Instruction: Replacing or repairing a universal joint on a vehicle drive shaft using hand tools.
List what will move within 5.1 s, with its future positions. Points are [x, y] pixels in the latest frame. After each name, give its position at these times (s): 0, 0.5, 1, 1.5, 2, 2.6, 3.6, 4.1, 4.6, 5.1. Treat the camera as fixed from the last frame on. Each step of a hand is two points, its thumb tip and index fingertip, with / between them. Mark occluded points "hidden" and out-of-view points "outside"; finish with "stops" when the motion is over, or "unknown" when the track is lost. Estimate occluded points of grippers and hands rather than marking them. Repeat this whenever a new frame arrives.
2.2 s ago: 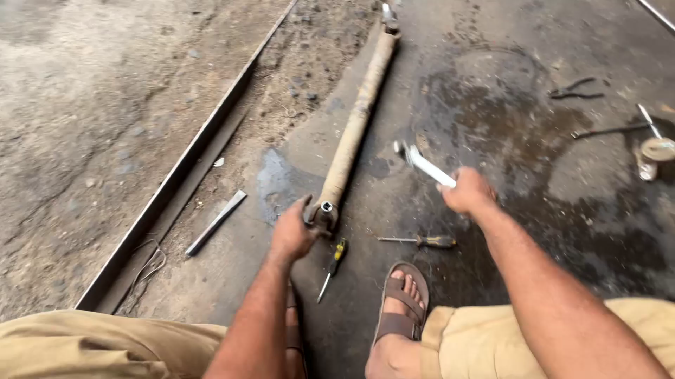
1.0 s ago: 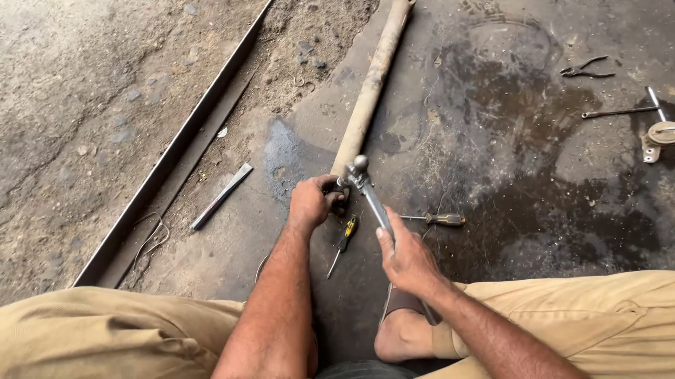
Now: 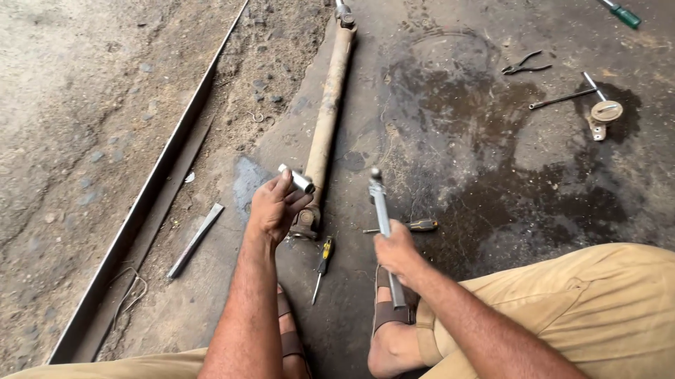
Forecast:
steel ball-peen hammer: [385, 230] [391, 239] [385, 247] [391, 255] [388, 255] [381, 212] [346, 245] [356, 250] [369, 253] [366, 265]
chrome deep socket: [297, 179] [337, 170] [363, 167] [291, 218] [308, 232] [304, 232] [300, 227] [299, 230] [245, 231] [246, 261]
left hand: [285, 171]/[296, 181] [324, 172]/[346, 145] [352, 182]/[374, 137] [300, 223]/[296, 214] [308, 242]/[304, 225] [306, 242]/[301, 224] [302, 238]/[301, 224] [302, 240]/[297, 225] [256, 236]/[242, 229] [259, 270]/[235, 263]
right hand: [377, 239]/[379, 228] [381, 264]/[391, 233] [370, 277]/[381, 247] [370, 269]/[396, 259] [367, 271]/[397, 259] [368, 226]/[368, 231] [341, 261]/[352, 269] [346, 257]/[349, 265] [365, 266]/[377, 250] [358, 294]/[375, 263]

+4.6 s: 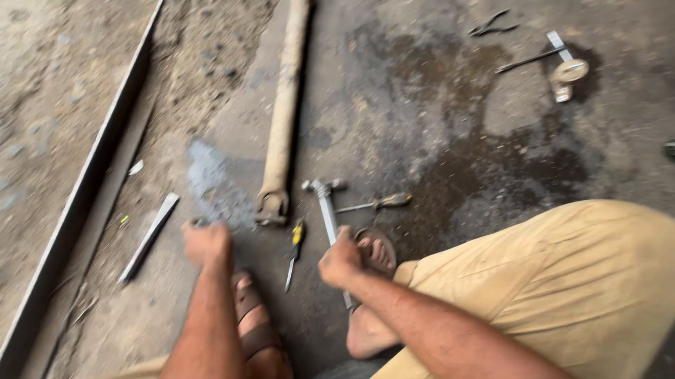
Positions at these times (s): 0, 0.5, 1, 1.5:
steel ball-peen hammer: [333, 237] [332, 249] stops
chrome deep socket: [199, 224] [206, 255] [203, 258] [219, 269]
left hand: [213, 228]/[198, 222] [222, 263]/[196, 258] [219, 265]/[198, 263] [239, 236]/[241, 205]
right hand: [331, 251]/[344, 233] [328, 279]/[344, 246] [320, 283]/[334, 276] [316, 278]/[329, 268]

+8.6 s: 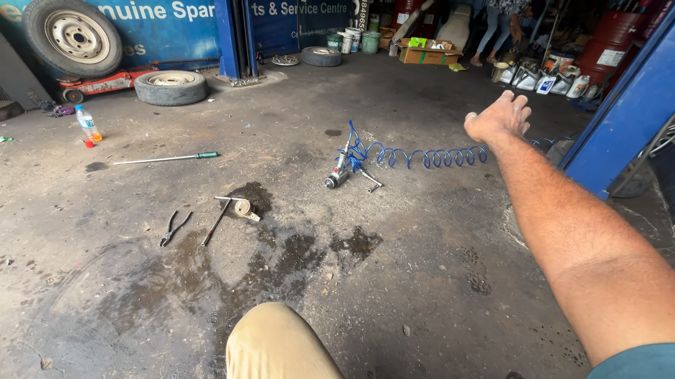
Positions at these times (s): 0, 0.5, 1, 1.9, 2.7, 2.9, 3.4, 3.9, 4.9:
beige drive shaft: [3, 368] [3, 368] [3, 368] outside outside outside outside outside outside
right hand: [472, 121]/[510, 97] [408, 85]/[414, 90] [80, 322]/[81, 298] outside outside outside outside outside outside

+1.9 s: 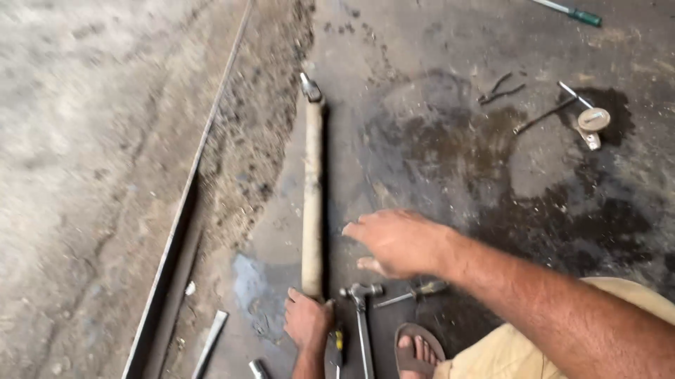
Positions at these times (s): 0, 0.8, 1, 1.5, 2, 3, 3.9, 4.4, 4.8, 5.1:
beige drive shaft: [313, 195] [292, 197] [284, 202] [270, 212] [250, 215] [242, 213] [263, 223] [276, 226] [255, 248] [246, 254]
black rectangular block: hidden hidden hidden hidden hidden hidden [203, 298] [203, 298] [288, 297] [287, 293]
left hand: [335, 308]/[287, 296] [310, 313]/[287, 320] [298, 300]/[292, 303] [299, 308]/[254, 298] [274, 301]/[228, 295] [254, 298]/[213, 291] [296, 319]/[251, 314] [323, 331]/[275, 317] [302, 330]/[253, 322] [288, 338]/[238, 331]
right hand: [366, 275]/[351, 237] [357, 269]/[352, 237] [353, 273]/[350, 241] [350, 274]/[350, 244] [365, 255]/[366, 227] [377, 242]/[379, 216] [298, 252]/[279, 274] [293, 258]/[294, 274] [322, 250]/[322, 261] [314, 272]/[319, 276]

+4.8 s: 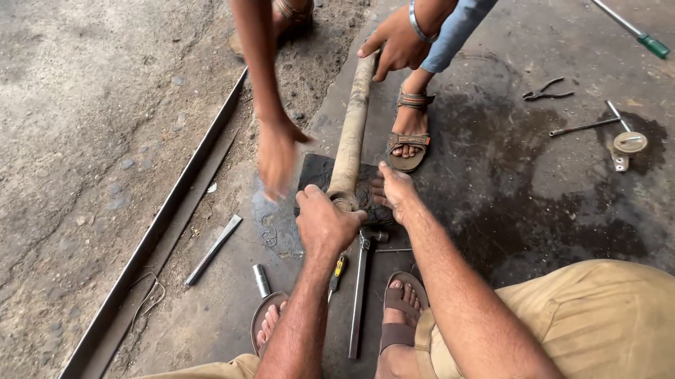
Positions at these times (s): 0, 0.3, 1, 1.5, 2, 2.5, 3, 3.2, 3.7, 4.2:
beige drive shaft: [354, 121] [344, 124] [349, 103] [351, 82] [437, 90] [443, 118] [381, 114] [388, 102] [365, 132] [359, 133]
black rectangular block: [348, 189] [344, 188] [330, 162] stops
left hand: [366, 216]/[320, 197] [348, 220]/[302, 203] [341, 217]/[303, 203] [361, 226]/[324, 206] [276, 74]/[260, 78] [275, 194]/[255, 171] [332, 263]/[315, 251] [354, 244]/[333, 234] [339, 250]/[333, 250] [340, 256]/[339, 252]
right hand: [383, 161]/[376, 174] [368, 181]/[367, 188] [335, 111]/[356, 114] [337, 88]/[341, 97] [443, 137]/[456, 87] [475, 120]/[441, 91] [404, 106]/[385, 103] [393, 94]/[378, 93] [400, 109]/[387, 95] [368, 184]/[364, 171]

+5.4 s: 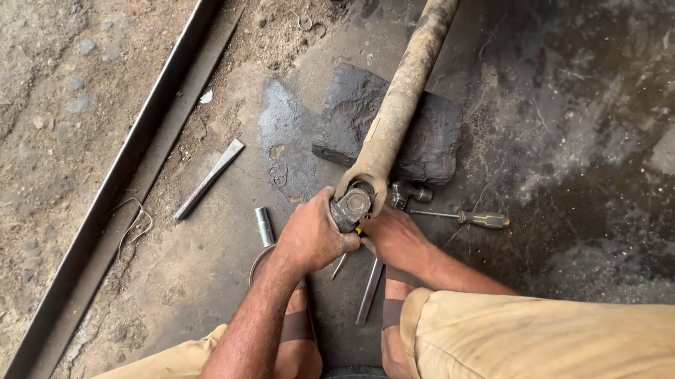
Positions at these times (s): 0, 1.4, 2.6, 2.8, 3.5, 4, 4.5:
beige drive shaft: [424, 47] [396, 77] [378, 67] [386, 71] [387, 90] [376, 89] [385, 81]
black rectangular block: [388, 126] [481, 135] [431, 166] stops
bright yellow and black screwdriver: [348, 251] [348, 251] [377, 169] [359, 169] [363, 140] [384, 125] [352, 121]
left hand: [354, 245]/[330, 196] [343, 244]/[323, 212] [317, 213]/[299, 183] [319, 215]/[299, 175] [320, 216]/[303, 172] [322, 203]/[303, 169] [346, 150]/[352, 130]
right hand: [364, 242]/[363, 228] [501, 213]/[517, 125] [385, 180]/[389, 159] [364, 171]/[373, 145] [365, 129]/[371, 109] [391, 125]/[413, 98] [347, 133]/[357, 92]

